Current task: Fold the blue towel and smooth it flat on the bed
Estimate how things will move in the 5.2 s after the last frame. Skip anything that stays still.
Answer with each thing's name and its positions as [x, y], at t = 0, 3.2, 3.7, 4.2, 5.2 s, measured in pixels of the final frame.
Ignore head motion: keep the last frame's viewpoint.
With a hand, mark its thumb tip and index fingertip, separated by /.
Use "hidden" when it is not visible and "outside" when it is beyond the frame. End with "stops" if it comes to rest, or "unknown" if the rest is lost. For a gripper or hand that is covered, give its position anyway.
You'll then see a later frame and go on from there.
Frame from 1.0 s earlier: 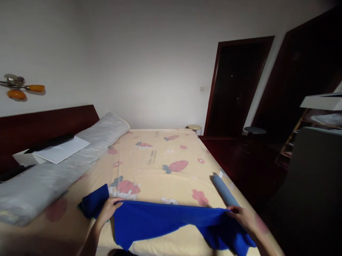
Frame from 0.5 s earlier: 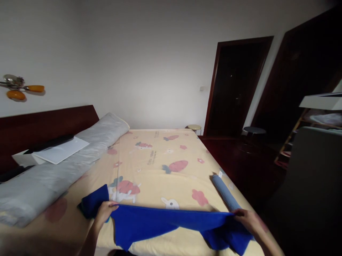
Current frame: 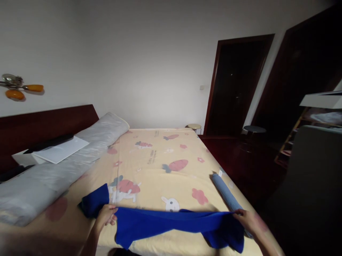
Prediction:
large royal blue towel: [176, 221] [173, 202] [173, 208] stops
left hand: [120, 207]/[118, 209] [112, 218]/[113, 218] [108, 222]/[108, 224] [115, 222]/[113, 221] [132, 218]/[125, 214]

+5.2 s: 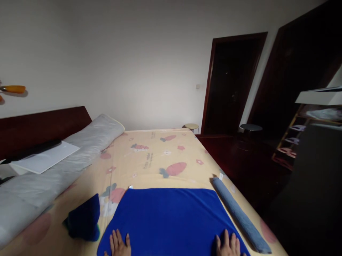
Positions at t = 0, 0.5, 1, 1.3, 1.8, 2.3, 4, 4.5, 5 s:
large royal blue towel: [172, 220] [171, 215] [171, 218] [171, 218] [171, 218] [170, 217] [171, 213] stops
left hand: [126, 234]/[118, 229] [163, 233]/[162, 218] [140, 230]/[139, 217] [157, 226]/[157, 214] [153, 225]/[154, 212] [128, 212]/[126, 202] unknown

